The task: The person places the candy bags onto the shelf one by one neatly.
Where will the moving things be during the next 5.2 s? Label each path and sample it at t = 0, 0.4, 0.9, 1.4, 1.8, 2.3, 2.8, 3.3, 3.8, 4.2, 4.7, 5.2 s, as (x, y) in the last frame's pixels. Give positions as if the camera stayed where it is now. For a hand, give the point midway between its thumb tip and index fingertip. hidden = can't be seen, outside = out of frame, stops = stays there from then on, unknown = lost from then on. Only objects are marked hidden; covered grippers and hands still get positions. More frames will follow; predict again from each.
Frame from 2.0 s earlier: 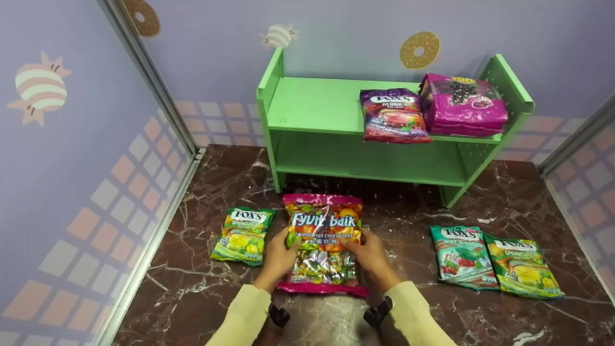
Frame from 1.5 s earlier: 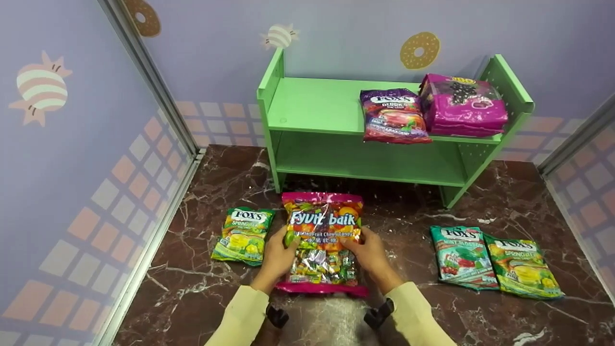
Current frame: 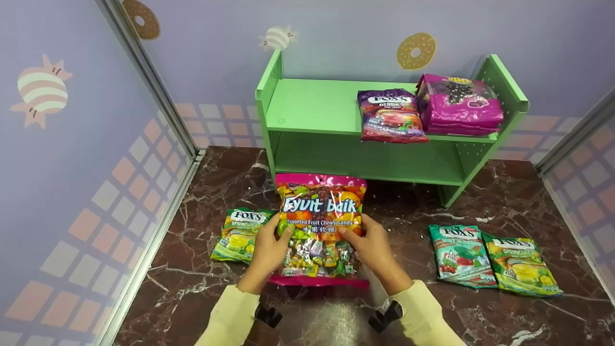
large pink Fyvit baik candy bag: (320, 231) (318, 227) (316, 221) (314, 216) (311, 211) (311, 201) (312, 191) (314, 183) (316, 177) (315, 169) (316, 161) (315, 152)
left hand: (286, 215) (284, 212) (280, 209) (276, 205) (271, 201) (270, 191) (271, 180) (274, 171) (275, 163) (274, 154) (277, 144) (278, 138)
right hand: (339, 218) (339, 215) (338, 211) (337, 208) (336, 204) (337, 194) (338, 185) (340, 177) (342, 170) (340, 162) (341, 154) (341, 141)

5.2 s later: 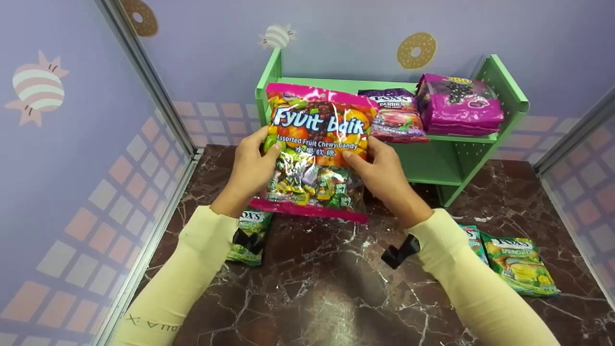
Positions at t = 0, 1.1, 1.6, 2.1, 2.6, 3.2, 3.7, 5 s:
large pink Fyvit baik candy bag: (315, 152) (315, 130) (316, 119) (319, 111) (323, 103) (320, 99) (320, 103) (318, 110)
left hand: (278, 137) (279, 108) (279, 97) (282, 87) (286, 78) (284, 74) (286, 74) (307, 89)
right hand: (342, 141) (345, 120) (342, 109) (344, 101) (349, 94) (346, 88) (347, 89) (340, 91)

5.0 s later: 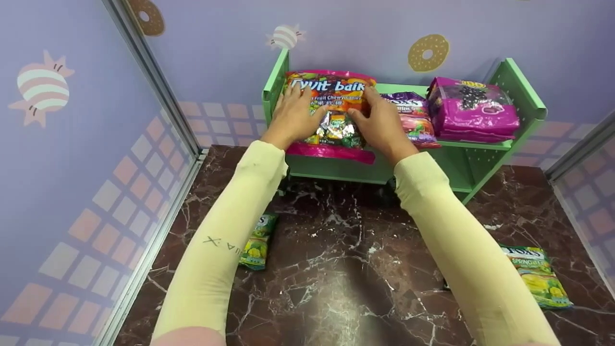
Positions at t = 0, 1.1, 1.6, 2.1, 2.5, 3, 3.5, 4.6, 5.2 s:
left hand: (315, 92) (312, 95) (316, 98) (331, 118) (339, 137) (335, 155) (323, 170) (289, 191) (270, 198)
right hand: (349, 94) (347, 102) (352, 103) (358, 117) (365, 132) (376, 151) (397, 163) (437, 196) (466, 215)

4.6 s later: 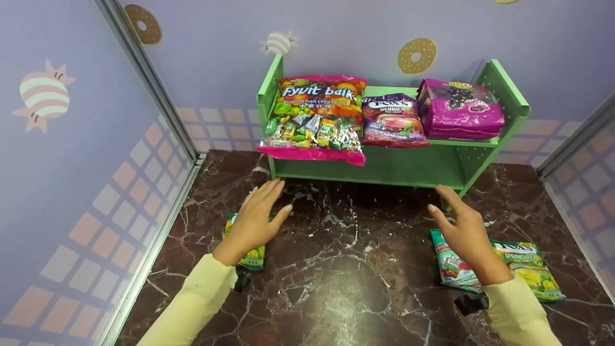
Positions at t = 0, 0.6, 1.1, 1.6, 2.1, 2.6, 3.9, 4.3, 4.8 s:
green-yellow Fox's candy bag: (247, 246) (247, 246) (247, 246) (247, 240) (247, 240) (253, 242) (280, 245) (288, 246) (292, 248)
teal Fox's mint candy bag: (455, 263) (455, 263) (455, 263) (455, 263) (462, 259) (453, 258) (401, 255) (391, 254) (373, 252)
green-yellow Fox's candy bag: (529, 270) (529, 270) (529, 270) (523, 269) (522, 268) (512, 268) (457, 261) (446, 261) (428, 258)
left hand: (284, 191) (267, 198) (250, 209) (247, 220) (249, 229) (254, 232) (283, 235) (292, 236) (297, 237)
right hand: (429, 193) (457, 211) (479, 231) (496, 247) (497, 251) (484, 252) (431, 251) (419, 251) (401, 250)

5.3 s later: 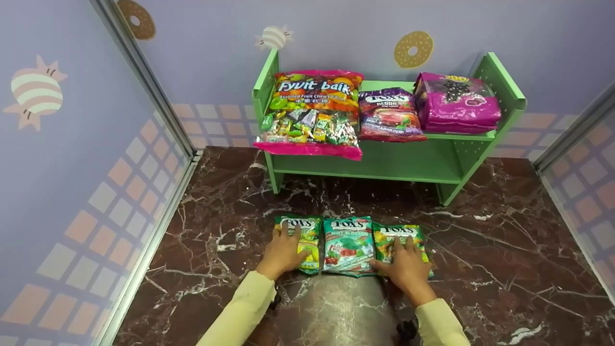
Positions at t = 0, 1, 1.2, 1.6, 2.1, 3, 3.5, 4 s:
left hand: (301, 234) (310, 232) (324, 235) (344, 245) (371, 251) (390, 259) (396, 259) (396, 258)
right hand: (381, 244) (399, 240) (407, 240) (411, 243) (415, 247) (415, 250) (421, 250) (422, 249)

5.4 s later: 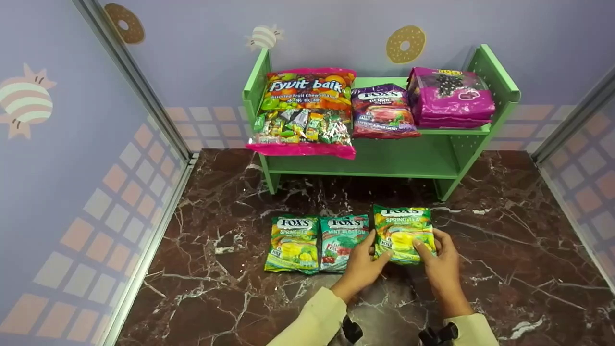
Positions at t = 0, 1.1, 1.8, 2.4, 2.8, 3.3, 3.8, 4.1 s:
green-yellow Fox's candy bag: (404, 235) (387, 222) (381, 211) (377, 202) (373, 198) (370, 193) (367, 190) (367, 189)
left hand: (379, 235) (365, 224) (360, 216) (356, 206) (352, 201) (350, 197) (347, 193) (347, 191)
right hand: (417, 229) (399, 225) (393, 214) (388, 204) (385, 199) (382, 194) (379, 190) (379, 188)

